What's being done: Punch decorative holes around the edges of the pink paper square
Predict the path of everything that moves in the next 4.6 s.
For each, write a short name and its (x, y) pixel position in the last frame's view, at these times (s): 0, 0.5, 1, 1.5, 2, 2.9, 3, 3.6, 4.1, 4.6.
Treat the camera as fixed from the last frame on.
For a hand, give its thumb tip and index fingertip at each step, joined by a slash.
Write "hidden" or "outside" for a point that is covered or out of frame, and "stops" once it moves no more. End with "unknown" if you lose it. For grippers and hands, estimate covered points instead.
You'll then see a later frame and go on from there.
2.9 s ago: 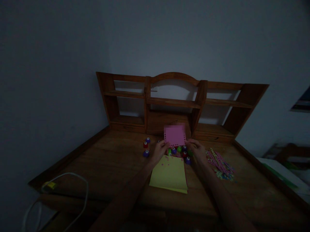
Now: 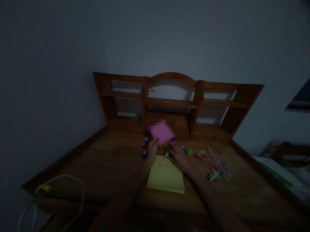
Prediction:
pink paper square: (162, 133) (163, 133) (162, 131) (165, 134) (165, 132) (165, 132) (165, 132) (166, 133) (167, 134) (169, 135)
green craft punch: (167, 154) (167, 154) (175, 146) stops
left hand: (160, 138)/(162, 142) (161, 138)/(162, 141) (165, 141)/(165, 142) (167, 142)/(166, 145) (167, 142)/(165, 146) (167, 142)/(165, 146) (166, 142)/(165, 146) (167, 142)/(165, 146) (168, 143)/(166, 146) (171, 145)/(170, 144)
right hand: (169, 157)/(166, 150) (165, 157)/(165, 153) (175, 146)/(175, 142) (175, 148)/(175, 143) (174, 149)/(174, 143) (174, 148)/(174, 143) (174, 148)/(174, 143) (174, 149)/(174, 143) (175, 149)/(174, 144) (178, 144)/(176, 145)

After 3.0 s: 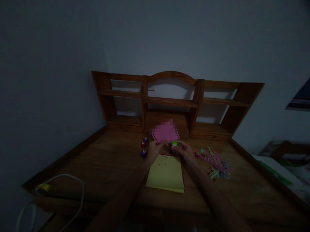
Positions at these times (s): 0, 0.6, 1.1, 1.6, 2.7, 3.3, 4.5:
pink paper square: (165, 131) (165, 132) (166, 133) (168, 134) stops
left hand: (166, 141)/(164, 145) (166, 142)/(165, 145) (167, 142)/(165, 145) (170, 144)/(170, 143) (172, 145)/(170, 144) (173, 147)/(172, 149) (176, 147)/(176, 147)

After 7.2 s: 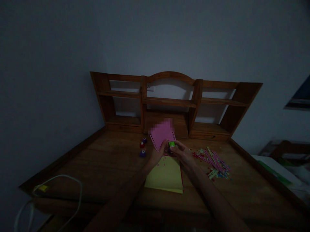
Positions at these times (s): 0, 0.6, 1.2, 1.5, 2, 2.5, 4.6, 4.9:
green craft punch: (172, 145) (173, 148) (172, 144) (172, 144) (173, 144) (174, 144) (169, 147) (167, 149)
right hand: (171, 149)/(171, 142) (175, 145)/(172, 145) (172, 148)/(173, 143) (173, 148)/(173, 142) (174, 147)/(174, 142) (174, 145)/(175, 142) (171, 147)/(170, 145) (168, 151)/(166, 148)

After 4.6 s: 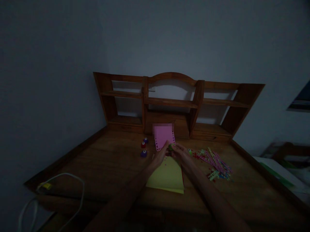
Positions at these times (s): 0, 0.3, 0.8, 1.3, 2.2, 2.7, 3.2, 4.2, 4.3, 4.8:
pink paper square: (164, 137) (161, 135) (157, 133) (156, 133) (164, 136) (164, 136) (164, 136) (164, 137) (163, 137) (166, 138)
green craft punch: (170, 148) (168, 149) (170, 153) stops
purple craft punch: hidden (183, 148) (183, 148) (183, 148) (183, 148) (186, 140) (176, 145) stops
left hand: (169, 141)/(171, 143) (164, 138)/(171, 145) (162, 136)/(160, 135) (160, 137)/(162, 140) (169, 141)/(170, 147) (171, 143)/(171, 146) unknown
right hand: (172, 147)/(171, 145) (170, 151)/(168, 148) (169, 150)/(170, 149) (171, 151)/(170, 148) (185, 149)/(184, 146) (183, 144)/(185, 138) (176, 150)/(176, 143) stops

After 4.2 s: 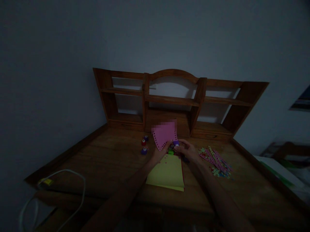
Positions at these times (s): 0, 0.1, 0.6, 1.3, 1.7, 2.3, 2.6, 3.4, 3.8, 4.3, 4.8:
purple craft punch: (176, 144) (176, 144) (177, 144) (177, 144) (177, 145) (177, 145) (177, 145) (177, 144) (176, 143) (178, 145) (191, 139)
left hand: (172, 141)/(170, 139) (171, 141)/(170, 140) (173, 143)/(171, 140) (171, 143)/(171, 146) (172, 144)/(172, 147) (172, 144)/(171, 147) (171, 144)/(171, 148) (172, 144)/(171, 150) (171, 143)/(171, 148) (169, 139)/(168, 147) (169, 139)/(168, 147)
right hand: (175, 148)/(176, 142) (176, 148)/(176, 142) (177, 146)/(177, 142) (178, 145)/(176, 143) (179, 144)/(177, 145) (179, 144)/(177, 145) (179, 144)/(177, 144) (178, 144)/(177, 145) (177, 143)/(175, 143) (181, 142)/(177, 144) (192, 138)/(191, 136)

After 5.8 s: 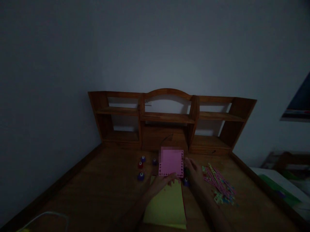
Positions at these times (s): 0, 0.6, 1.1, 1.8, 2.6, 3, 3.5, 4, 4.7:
pink paper square: (171, 162) (183, 155) (176, 161) (165, 189) (165, 192) stops
right hand: (185, 162)/(183, 161) (188, 160)/(187, 160) (185, 162)/(188, 165) (180, 182)/(177, 186) (173, 216)/(169, 204) (174, 207)/(171, 210) (176, 203)/(174, 205) stops

